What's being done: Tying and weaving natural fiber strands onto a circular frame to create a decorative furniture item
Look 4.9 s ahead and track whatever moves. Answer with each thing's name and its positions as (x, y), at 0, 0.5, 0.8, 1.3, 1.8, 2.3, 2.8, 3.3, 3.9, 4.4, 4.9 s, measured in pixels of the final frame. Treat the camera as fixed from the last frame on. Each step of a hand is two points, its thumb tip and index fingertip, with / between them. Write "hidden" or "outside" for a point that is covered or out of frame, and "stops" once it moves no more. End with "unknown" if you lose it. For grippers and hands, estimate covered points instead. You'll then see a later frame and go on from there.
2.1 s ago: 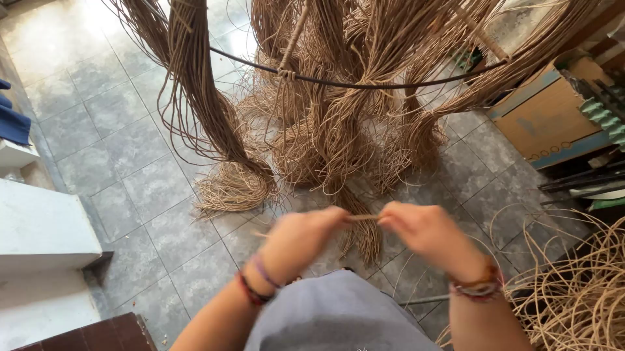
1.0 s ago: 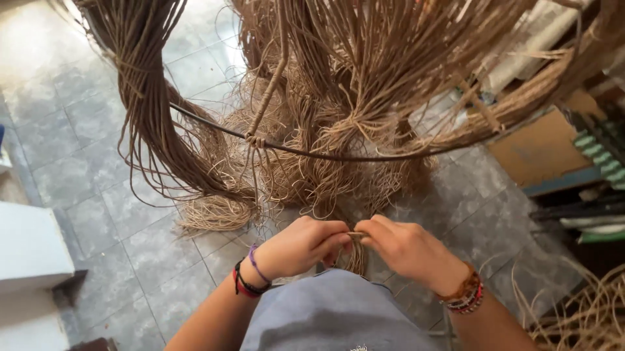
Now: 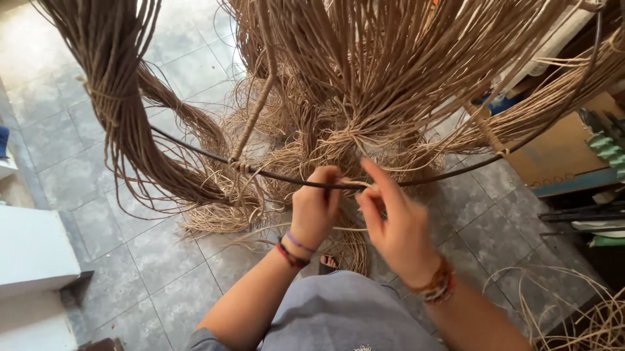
tan fiber strand: (355, 184) (363, 192) (374, 195) (355, 202) (356, 205) (344, 214) (345, 213) (341, 204) (339, 207) stops
left hand: (338, 182)/(339, 175) (375, 226)/(371, 224) (372, 197)/(371, 190) (349, 220)/(357, 214) (350, 228)/(357, 215) (328, 223)/(334, 242) (331, 261)/(323, 248) (350, 224)/(351, 234) (339, 225)/(329, 236) (349, 220)/(346, 237) (330, 249)/(313, 248)
right hand: (363, 195)/(367, 166) (361, 231)/(359, 221) (378, 209)/(381, 205) (359, 218)/(355, 220) (365, 221)/(360, 222) (348, 226)/(357, 218) (346, 212)/(349, 208) (351, 209)/(346, 201) (349, 209)/(345, 205) stops

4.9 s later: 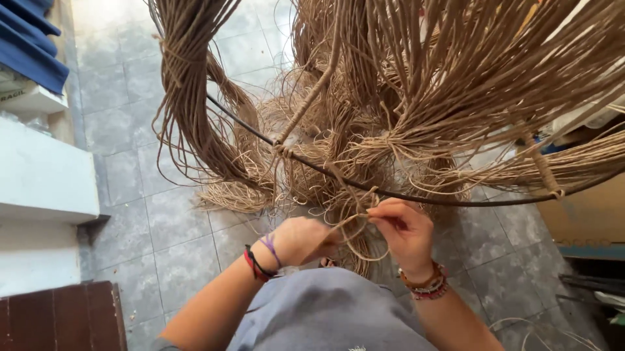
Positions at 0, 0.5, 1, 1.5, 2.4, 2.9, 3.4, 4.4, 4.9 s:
tan fiber strand: (359, 214) (356, 214) (356, 210) (358, 216) (364, 216) (361, 213) (353, 198) (326, 225) (296, 175)
left hand: (341, 251)/(324, 246) (352, 247)/(345, 250) (364, 242)/(361, 240) (350, 237)/(352, 201) (321, 145)/(330, 189) (304, 125)/(319, 170) (300, 244)/(332, 252) (312, 176)/(332, 176) (297, 187)/(293, 188)
right hand: (370, 214)/(371, 212) (365, 214)/(368, 212) (362, 214)/(364, 211) (367, 221)/(369, 218) (374, 225)/(360, 229) (369, 223)/(357, 229) (342, 210)/(329, 217) (361, 202)/(372, 199) (359, 197)/(366, 194)

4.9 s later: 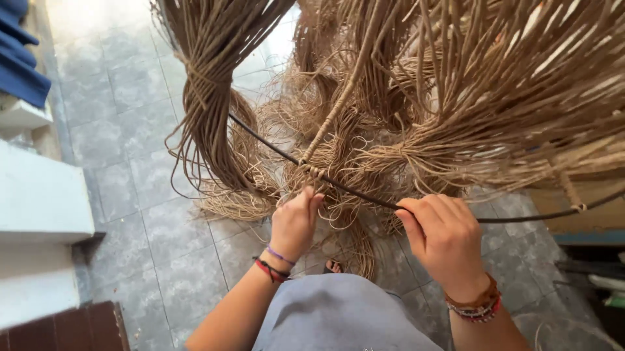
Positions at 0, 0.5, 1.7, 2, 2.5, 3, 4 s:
tan fiber strand: (317, 185) (313, 232) (366, 260) (368, 248) (371, 243) (362, 226) hidden
left hand: (320, 198)/(314, 199) (329, 290)/(308, 277) (339, 211)/(340, 218) (348, 216)/(346, 224) (340, 211)/(358, 231) (297, 197)/(307, 207) outside
right hand: (398, 211)/(402, 207) (370, 291)/(377, 264) (418, 310)/(417, 305) (404, 279)/(404, 273) (405, 259)/(403, 254) (427, 268)/(429, 256) outside

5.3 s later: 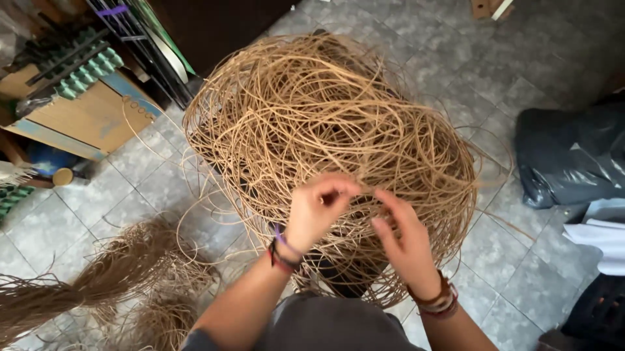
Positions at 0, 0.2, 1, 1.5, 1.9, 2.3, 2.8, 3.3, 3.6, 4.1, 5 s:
tan fiber strand: (367, 190) (377, 224) (446, 253) (439, 310) (443, 344) (440, 313) (437, 286) (404, 306) (428, 299) (431, 294) (415, 280)
left hand: (353, 189)/(360, 188) (362, 251)/(370, 257) (334, 274)/(341, 266) (446, 344)/outside (435, 273)/(451, 280) outside (427, 296)/(432, 308) (353, 245)/(367, 253) (426, 334)/(417, 327) (430, 331)/(421, 333) (412, 277)/(397, 288)
right hand: (374, 221)/(376, 192) (392, 217)/(370, 207) (477, 265)/(453, 244) (466, 290)/(434, 278) (454, 348)/outside (459, 296)/(433, 299) (479, 294)/(438, 272) (442, 317)/(410, 316) (438, 282)/(416, 279) (431, 288)/(412, 282) (436, 296)/(405, 294)

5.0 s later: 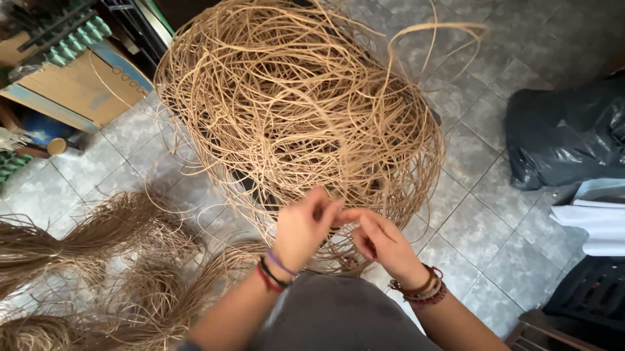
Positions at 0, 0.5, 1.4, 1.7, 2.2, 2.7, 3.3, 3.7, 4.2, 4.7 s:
tan fiber strand: (344, 205) (386, 182) (345, 208) (342, 200) (365, 200) (356, 199) (334, 211) (312, 258) (310, 309) outside
left hand: (340, 201)/(326, 213) (316, 231)/(319, 232) (351, 224)/(357, 228) (319, 159)/(330, 166) (349, 181)/(357, 179) (318, 146)/(336, 150) (289, 195)/(302, 190) (266, 243)/(272, 221) (256, 322)/(259, 298) outside
right hand: (360, 217)/(336, 221) (384, 193)/(379, 206) (356, 223)/(342, 215) (361, 261)/(369, 273) (385, 243)/(390, 266) (398, 236)/(394, 254) (392, 220)/(377, 232) (360, 262)/(347, 267) (371, 289)/(374, 298) outside

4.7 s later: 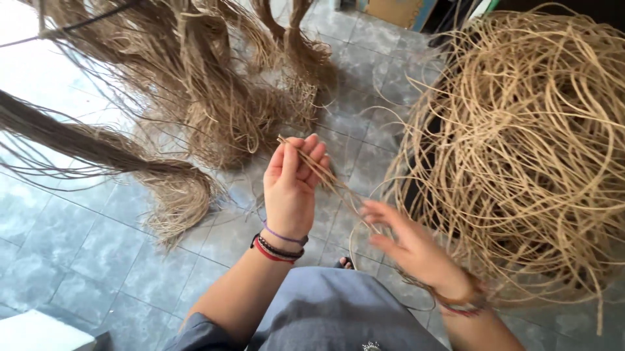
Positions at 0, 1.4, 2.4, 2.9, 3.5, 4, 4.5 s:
tan fiber strand: (334, 183) (207, 133) (218, 69) (210, 60) (206, 63) (181, 30) (192, 18)
left hand: (290, 149)/(300, 143) (170, 152)/(182, 147) (201, 84)/(199, 90) (202, 78)/(201, 88) (181, 69)/(188, 79) (176, 55)/(182, 53) (184, 38)/(170, 32)
right hand: (370, 240)/(364, 202) (239, 132)/(244, 136) (242, 56)/(245, 58) (223, 39)/(223, 45) (231, 58)/(240, 59) outside (185, 7)/outside

